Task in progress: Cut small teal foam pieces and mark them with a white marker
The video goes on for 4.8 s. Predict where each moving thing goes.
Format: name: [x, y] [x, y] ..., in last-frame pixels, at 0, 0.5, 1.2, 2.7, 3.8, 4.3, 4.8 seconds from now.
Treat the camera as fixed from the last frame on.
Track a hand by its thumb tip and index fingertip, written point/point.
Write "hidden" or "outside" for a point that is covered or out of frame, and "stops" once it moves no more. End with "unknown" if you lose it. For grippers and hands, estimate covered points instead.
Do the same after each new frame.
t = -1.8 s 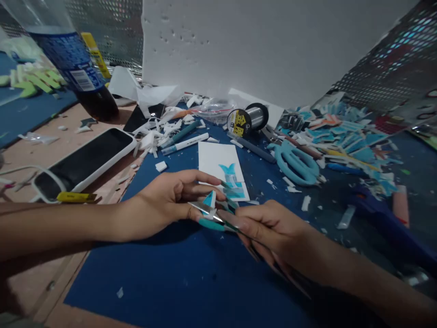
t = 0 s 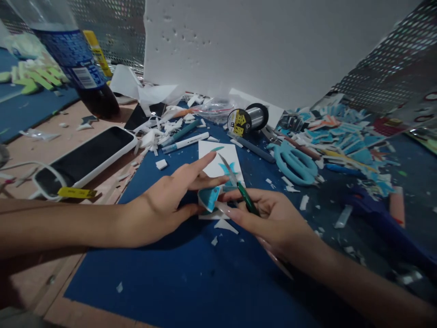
teal triangular foam piece: [209, 198] [214, 191] [215, 195] [206, 188] [203, 182] [208, 234] [210, 230]
green craft knife: [244, 195] [252, 191] [250, 192] [262, 184] [256, 169] [254, 169] [249, 164]
white foam sheet with teal drawing: [220, 171] [220, 171] [220, 171] [220, 171] [220, 171] [220, 171] [199, 166]
left hand: [207, 205]/[215, 150] [213, 213]/[209, 150] [206, 213]/[218, 153] [208, 197]/[214, 173] [206, 189]/[215, 170] [211, 226]/[224, 206] [212, 244]/[205, 213]
right hand: [222, 207]/[215, 205] [221, 195]/[217, 199] [221, 200]/[222, 215] [265, 166]/[244, 195] [249, 177]/[244, 178] [260, 172]/[267, 150] [230, 221]/[224, 204]

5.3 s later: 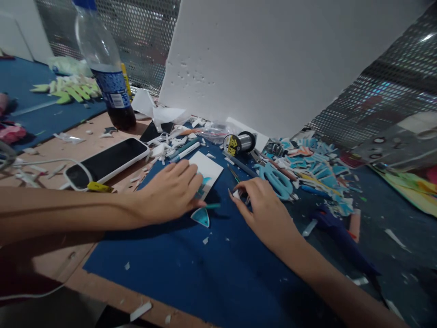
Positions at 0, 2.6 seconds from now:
white foam sheet with teal drawing: [202, 173] [192, 179]
white marker with blue end: [186, 151] [253, 219]
left hand: [204, 198]/[192, 183] [186, 242]/[193, 237]
right hand: [235, 194]/[236, 193] [226, 200]/[233, 218]

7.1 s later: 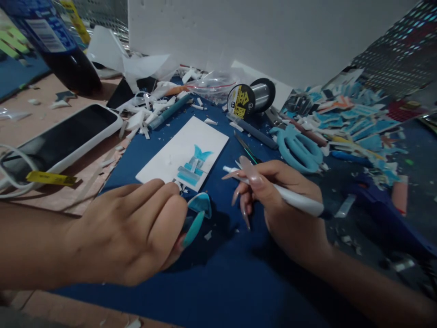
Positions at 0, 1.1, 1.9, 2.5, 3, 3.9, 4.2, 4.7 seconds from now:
teal triangular foam piece: [201, 205] [211, 209] stops
white marker with blue end: [280, 193] [288, 198] [284, 200] [284, 200] [283, 202] [263, 194] stops
translucent blue marker cap: hidden [180, 264] [187, 269] [187, 269] [187, 270] [188, 277] stops
left hand: [183, 226]/[180, 214] [187, 240]/[186, 238] [189, 235]/[199, 230] [188, 233]/[196, 232] [186, 234]/[198, 233] [192, 238]/[191, 239] [194, 240]/[191, 239] [194, 241]/[193, 239]
right hand: [243, 170]/[238, 184] [256, 165]/[249, 196] [241, 175]/[256, 212] [243, 174]/[254, 211] [240, 179]/[256, 219] [227, 174]/[241, 201] stops

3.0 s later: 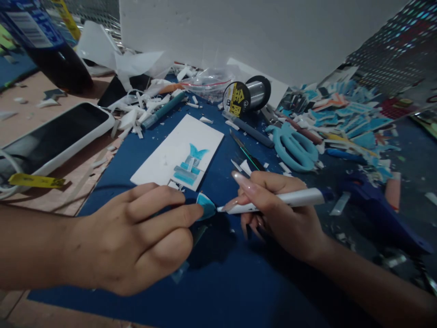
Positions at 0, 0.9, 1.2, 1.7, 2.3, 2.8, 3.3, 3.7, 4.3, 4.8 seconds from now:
white marker with blue end: [277, 201] [257, 193] [258, 194] [258, 193] [262, 193] [263, 191] [268, 190] [272, 181] [282, 246] [264, 258]
translucent blue marker cap: [180, 272] [181, 280] [181, 280] [182, 281] [181, 280] [182, 278] [182, 277] [182, 257] [186, 217] [181, 234]
left hand: [180, 235]/[192, 234] [185, 239]/[185, 240] [187, 242]/[185, 240] [187, 242]/[187, 240] [185, 245]/[187, 241] [188, 245]/[188, 240] [188, 243]/[185, 241] [189, 233]/[183, 236] [197, 249]/[185, 212] [171, 226]/[193, 227]
right hand: [234, 178]/[250, 219] [221, 173]/[236, 200] [221, 175]/[234, 202] [222, 174]/[236, 202] [224, 171]/[237, 201] [226, 166]/[236, 198] [228, 164]/[239, 199] [247, 151]/[248, 180] [286, 204]/[258, 239] unknown

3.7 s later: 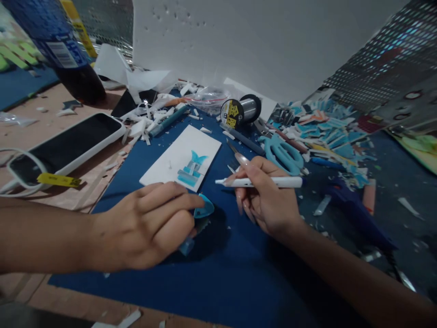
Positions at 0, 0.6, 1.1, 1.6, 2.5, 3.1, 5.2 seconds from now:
white marker with blue end: [261, 182] [265, 227] [252, 235] [228, 276] [285, 158] [268, 161] hidden
translucent blue marker cap: [186, 246] [190, 212] [189, 222] [193, 257] [243, 144] [241, 144] [184, 201]
left hand: [193, 227]/[188, 229] [199, 239]/[189, 208] [181, 216]/[198, 217] [182, 255]/[177, 259] [197, 210]/[215, 178] [187, 218]/[207, 189] [204, 241]/[190, 203]
right hand: [241, 158]/[242, 182] [267, 196]/[248, 224] [238, 245]/[252, 243] [227, 288]/[221, 304] [273, 166]/[262, 163] [261, 164]/[260, 159] unknown

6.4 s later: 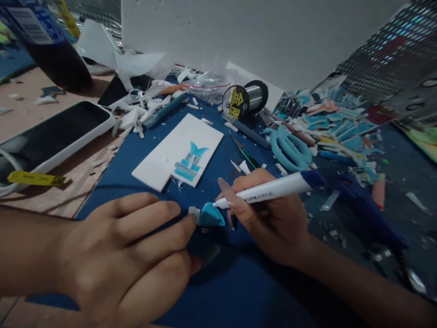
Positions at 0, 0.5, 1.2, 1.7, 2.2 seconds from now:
teal triangular foam piece: [211, 216] [211, 216] [212, 215] [209, 214] [217, 210]
white marker with blue end: [270, 190] [268, 191] [262, 195] [249, 193] [278, 184]
left hand: [183, 251]/[178, 256] [181, 250]/[183, 255] [173, 263]/[185, 267] [180, 270]/[180, 268] [192, 247]/[177, 250]
right hand: [224, 195]/[230, 207] [223, 195]/[235, 214] [218, 200]/[224, 210] [213, 199]/[224, 213] [228, 188]/[236, 205]

